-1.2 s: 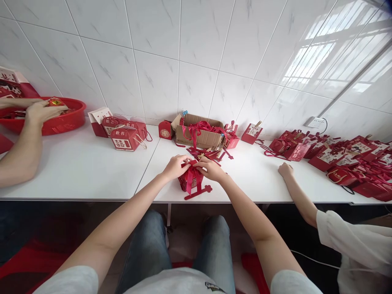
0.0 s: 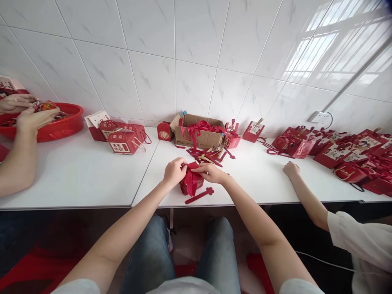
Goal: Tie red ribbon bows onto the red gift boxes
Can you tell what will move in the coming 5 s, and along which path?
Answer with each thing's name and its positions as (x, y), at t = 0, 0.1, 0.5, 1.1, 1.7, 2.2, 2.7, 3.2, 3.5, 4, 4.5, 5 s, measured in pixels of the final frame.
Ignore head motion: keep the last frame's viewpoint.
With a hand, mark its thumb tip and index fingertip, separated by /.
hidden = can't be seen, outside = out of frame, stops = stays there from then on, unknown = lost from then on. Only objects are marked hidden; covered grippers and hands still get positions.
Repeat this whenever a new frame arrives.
right hand: (201, 172)/(190, 172) (200, 172)/(190, 171) (202, 173)/(192, 172) (204, 174)/(192, 172) (202, 172)/(202, 171) (202, 172)/(199, 170) (202, 167)/(198, 169) (198, 167)/(196, 168) (198, 173)/(193, 172) (200, 174)/(195, 174) (200, 172)/(199, 170) (200, 176)/(194, 176)

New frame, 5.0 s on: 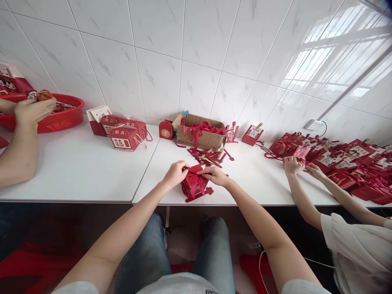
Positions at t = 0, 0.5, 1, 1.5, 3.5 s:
red gift box with ribbon bow: (194, 184) (195, 184) (195, 183) (196, 186) (234, 177)
left hand: (186, 169)/(190, 170) (186, 169)/(190, 171) (187, 170)/(193, 166) (199, 174)/(198, 174) (185, 192)/(183, 178)
right hand: (202, 175)/(196, 175) (202, 176)/(196, 176) (211, 163)/(204, 165) (203, 172)/(208, 176) (226, 183)/(248, 178)

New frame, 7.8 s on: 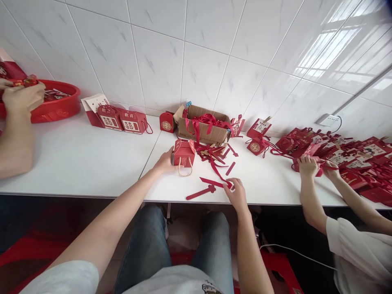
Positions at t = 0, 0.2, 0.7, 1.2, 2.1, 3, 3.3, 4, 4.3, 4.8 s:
red gift box with gold handles: (184, 154) (184, 154) (186, 164) (188, 165) (190, 168) (196, 179) stops
red satin ribbon: (219, 176) (215, 174) (213, 180) (210, 173) (198, 162) (203, 167) (200, 159) (196, 161) stops
left hand: (183, 167)/(180, 147) (183, 165)/(181, 148) (177, 170)/(177, 161) (183, 161)/(182, 161) (186, 164)/(185, 167) (199, 167)/(201, 165) (193, 155)/(199, 146) (188, 158)/(187, 160) stops
right hand: (223, 183)/(223, 180) (209, 177)/(209, 174) (210, 179)/(210, 177) (207, 172)/(206, 174) (200, 166)/(199, 166) (200, 171)/(203, 169) (203, 164)/(199, 162) (202, 164)/(198, 167) stops

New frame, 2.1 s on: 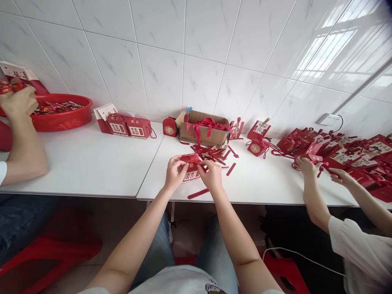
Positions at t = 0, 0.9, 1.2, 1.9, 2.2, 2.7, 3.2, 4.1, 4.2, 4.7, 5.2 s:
red gift box with gold handles: (190, 167) (196, 177) stops
red satin ribbon: (198, 163) (202, 166) (200, 159) (196, 161) (196, 161) (196, 161) (196, 161) (197, 162) (197, 162) (195, 154) (193, 142)
left hand: (187, 164)/(186, 167) (199, 166)/(201, 165) (193, 155)/(198, 147) (188, 158)/(187, 161) (189, 158)/(188, 161) (189, 159)/(188, 161) (190, 159)/(188, 161) (191, 161)/(191, 160) (191, 160)/(192, 160) (195, 132)/(192, 135) (192, 111)/(191, 115)
right hand: (200, 166)/(199, 166) (200, 170)/(203, 169) (202, 163)/(199, 162) (201, 163)/(197, 166) (200, 163)/(197, 167) (200, 163)/(197, 168) (200, 160)/(198, 164) (203, 162)/(200, 165) (202, 161)/(199, 165) (214, 165)/(212, 175) (214, 178)/(197, 193)

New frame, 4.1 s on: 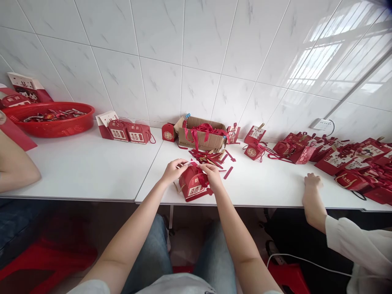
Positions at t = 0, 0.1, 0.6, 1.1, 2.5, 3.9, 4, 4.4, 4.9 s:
red satin ribbon: (194, 166) (194, 166) (192, 158) (190, 146) (194, 138) (200, 138) (200, 138) (198, 141) (200, 142)
left hand: (189, 165)/(189, 164) (189, 163)/(190, 164) (192, 137)/(190, 140) (189, 117)/(187, 121) (194, 113)/(193, 119) (204, 119)/(201, 118) (205, 120)/(203, 118) (205, 121)/(202, 118) (205, 123)/(199, 116)
right hand: (200, 165)/(197, 168) (199, 165)/(196, 168) (211, 168)/(209, 177) (211, 181)/(195, 196) (205, 131)/(204, 136) (209, 120)/(209, 122) (206, 120)/(206, 122) (197, 128)/(197, 126) (199, 123)/(197, 130)

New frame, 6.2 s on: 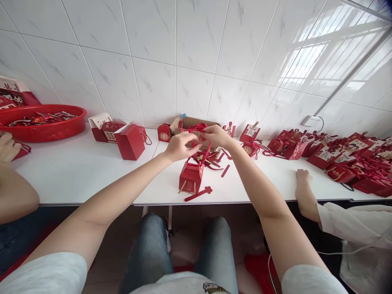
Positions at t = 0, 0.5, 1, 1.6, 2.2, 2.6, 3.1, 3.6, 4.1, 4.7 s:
red satin ribbon: (202, 153) (198, 150) (197, 156) (196, 171) (197, 169) (197, 167) (197, 168) (197, 168) (198, 171) (202, 167)
left hand: (200, 143)/(198, 144) (203, 127)/(204, 133) (177, 141)/(178, 146) (178, 164)/(177, 159) (192, 170)/(191, 170) (189, 169)/(188, 171) (190, 168)/(189, 168) (188, 169)/(187, 170) (188, 169)/(187, 170) (200, 169)/(202, 165)
right hand: (201, 133)/(202, 140) (201, 137)/(195, 141) (222, 160)/(219, 165) (221, 169)/(221, 164) (202, 172)/(200, 172) (203, 168)/(205, 172) (203, 169)/(203, 171) (204, 170)/(207, 174) (207, 173)/(212, 180) (205, 168)/(201, 167)

